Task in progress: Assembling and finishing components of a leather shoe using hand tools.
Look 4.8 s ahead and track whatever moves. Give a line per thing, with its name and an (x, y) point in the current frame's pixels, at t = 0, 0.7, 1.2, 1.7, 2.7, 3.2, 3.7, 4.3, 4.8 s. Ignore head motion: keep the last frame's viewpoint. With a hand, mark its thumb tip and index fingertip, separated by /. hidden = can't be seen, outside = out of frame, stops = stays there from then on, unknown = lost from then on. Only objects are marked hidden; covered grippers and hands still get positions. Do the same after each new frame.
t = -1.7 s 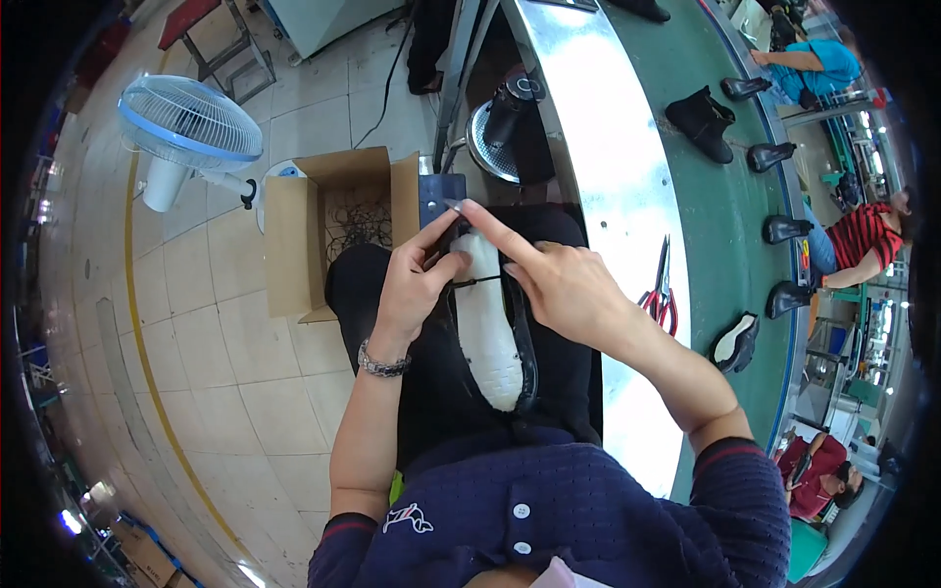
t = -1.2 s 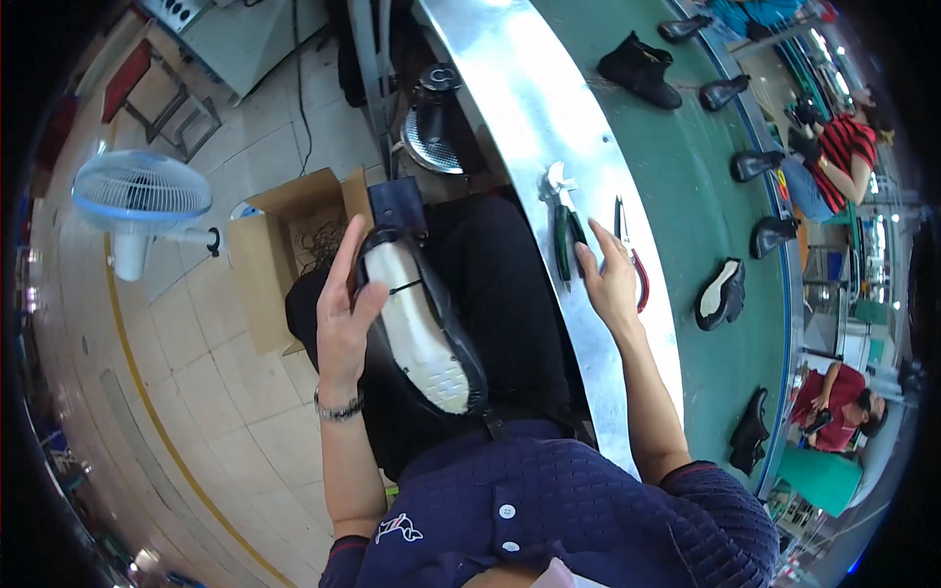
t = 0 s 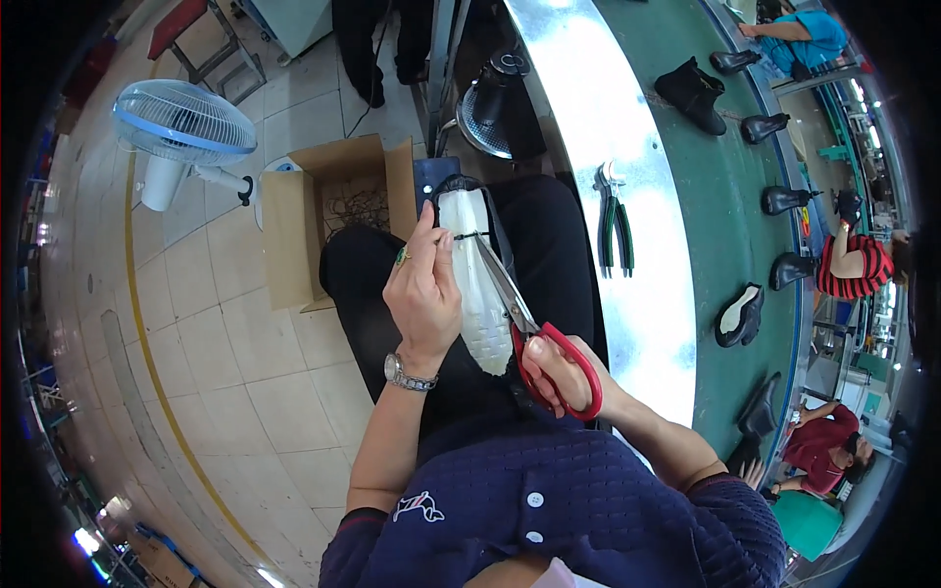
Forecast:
black leather shoe on a last with white insole: (478, 279) (464, 281) (513, 261) (527, 203) (523, 208) stops
red-handled scissors: (529, 331) (651, 213) stops
green-handled lasting pliers: (612, 218) (612, 218) (618, 212) (603, 254) (601, 224) (601, 226) (607, 205) (607, 201) (602, 182)
black zip tie: (465, 235) (281, 180) hidden hidden hidden hidden hidden hidden hidden
left hand: (441, 237)/(441, 234) (281, 190)/(262, 171) (539, 263)/(541, 213) (547, 170)/(544, 156) (545, 238)/(543, 163) (540, 237)/(546, 181) stops
right hand: (525, 342)/(540, 386) (643, 235)/(660, 219) (613, 211)/(617, 200) (606, 270)/(588, 228) (593, 248)/(590, 196) (596, 257)/(597, 202) (604, 210)/(603, 160) (601, 210)/(605, 159) (592, 211)/(603, 147)

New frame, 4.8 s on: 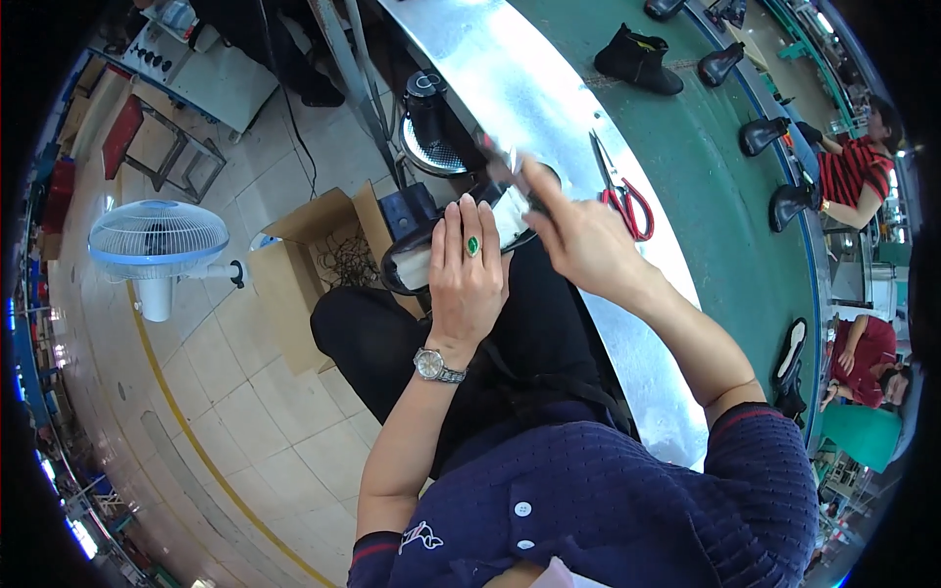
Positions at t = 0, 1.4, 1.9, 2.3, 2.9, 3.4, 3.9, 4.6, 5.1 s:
black leather shoe on a last with white insole: (473, 232) (474, 234) (465, 232) (469, 229) (455, 309) (421, 325) (433, 320) (440, 313) (444, 318)
green-handled lasting pliers: (529, 191) (472, 224) (465, 228) (442, 235) (527, 278) (449, 341) (459, 348) (469, 342) (400, 267)
left hand: (500, 253)/(481, 207) (451, 263)/(439, 224) (453, 270)/(421, 225) (449, 280)/(380, 221) (466, 350)/(382, 291) (393, 353)/(401, 353) (422, 363)/(403, 333) (417, 315)/(412, 275) (426, 309)/(412, 269)
right hand: (534, 221)/(523, 151) (512, 262)/(451, 196) (500, 263)/(449, 199) (478, 272)/(425, 200) (536, 287)/(508, 219) (476, 362)/(433, 317) (489, 360)/(428, 335) (497, 361)/(444, 320) (434, 281)/(361, 250)

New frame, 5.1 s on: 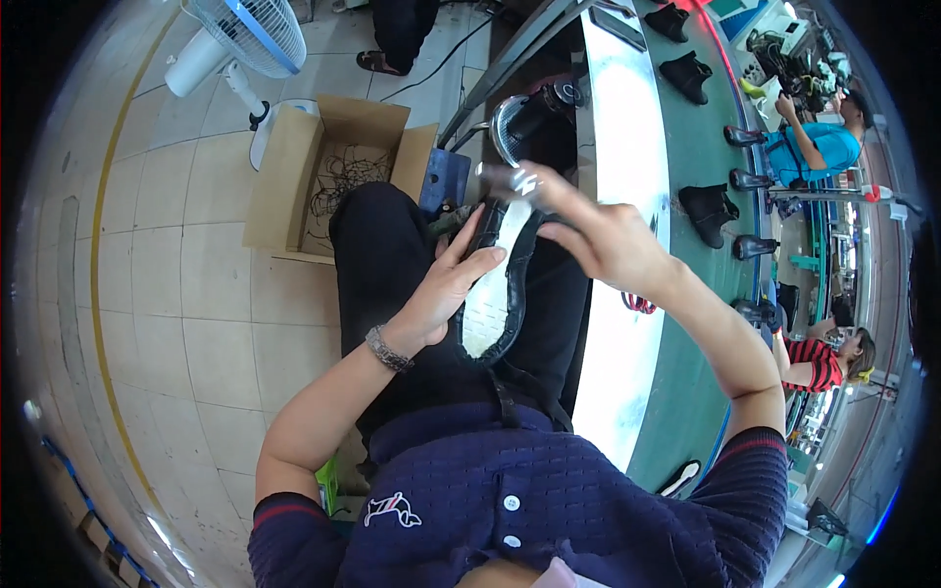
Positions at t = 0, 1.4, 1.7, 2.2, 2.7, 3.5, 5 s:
black leather shoe on a last with white insole: (497, 272) (489, 269) (498, 267) (502, 264) (493, 265) (495, 266) (533, 264)
green-handled lasting pliers: (541, 203) (521, 298) (526, 306) (485, 283) (478, 338) (493, 313) (633, 287)
left hand: (501, 253)/(488, 216) (450, 271)/(471, 242) (457, 275)/(481, 253) (492, 301)/(469, 238) (501, 338)/(469, 243) (496, 352)/(464, 246) (526, 349)/(523, 241)
right hand: (550, 234)/(530, 165) (581, 313)/(502, 288) (559, 309)/(473, 332) (540, 302)/(471, 271) (529, 338)/(445, 347) (524, 339)/(455, 313) (528, 363)/(551, 292)

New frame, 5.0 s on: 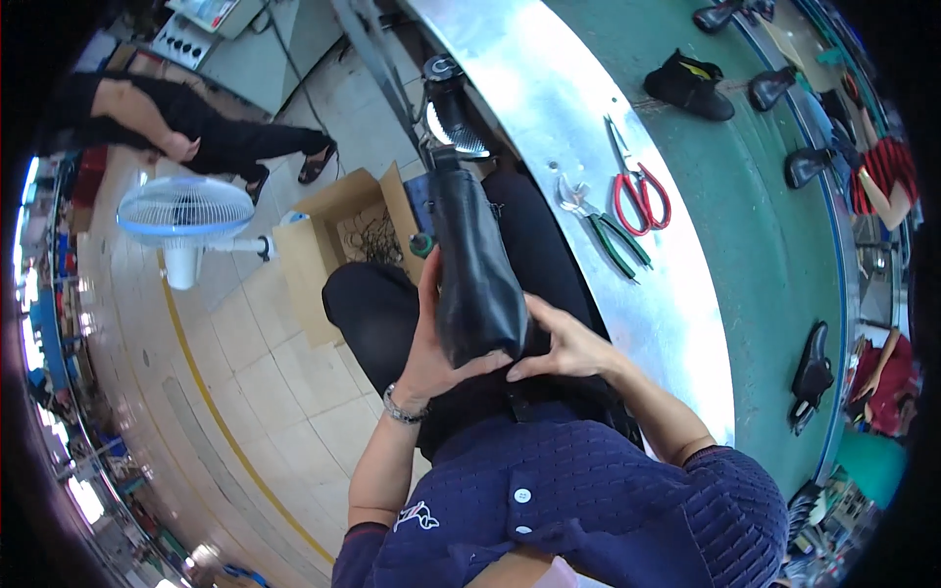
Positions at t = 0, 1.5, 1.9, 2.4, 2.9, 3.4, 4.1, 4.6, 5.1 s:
black leather shoe on a last with white insole: (476, 268) (740, 226) stops
black leather shoe on a last with white insole: (688, 85) (703, 147) (510, 273) (389, 324) (435, 301) (434, 289) (435, 292) (438, 293) (443, 292)
green-handled lasting pliers: (600, 228) (600, 228) (598, 224) (596, 220) (512, 266) (461, 238) (464, 239) (444, 229) (418, 197)
left hand: (502, 358)/(445, 259) (526, 319)/(497, 233) (514, 354)/(469, 247) (374, 348)/(382, 324) (434, 284)/(423, 273) (405, 228)/(408, 205) (407, 229)/(408, 205) (400, 224)/(401, 202) (404, 231)/(403, 206)
right hand: (515, 367)/(507, 285) (761, 107)/(762, 139) (563, 184)/(552, 176) (598, 235)/(603, 207) (520, 287)/(502, 236) (455, 249)/(457, 213) (466, 271)/(455, 215) (475, 252)/(437, 195) (440, 235)/(382, 177)

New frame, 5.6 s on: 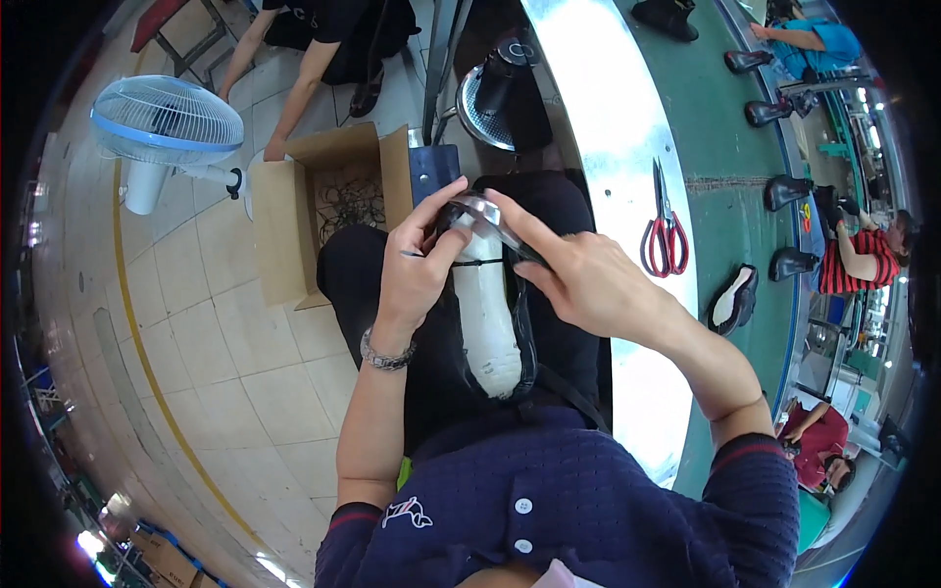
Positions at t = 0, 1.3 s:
red-handled scissors: (663, 223) (574, 349)
green-handled lasting pliers: (512, 240) (637, 243)
left hand: (465, 220)/(463, 177) (467, 215)/(438, 175)
right hand: (535, 259)/(508, 181) (605, 396)/(560, 376)

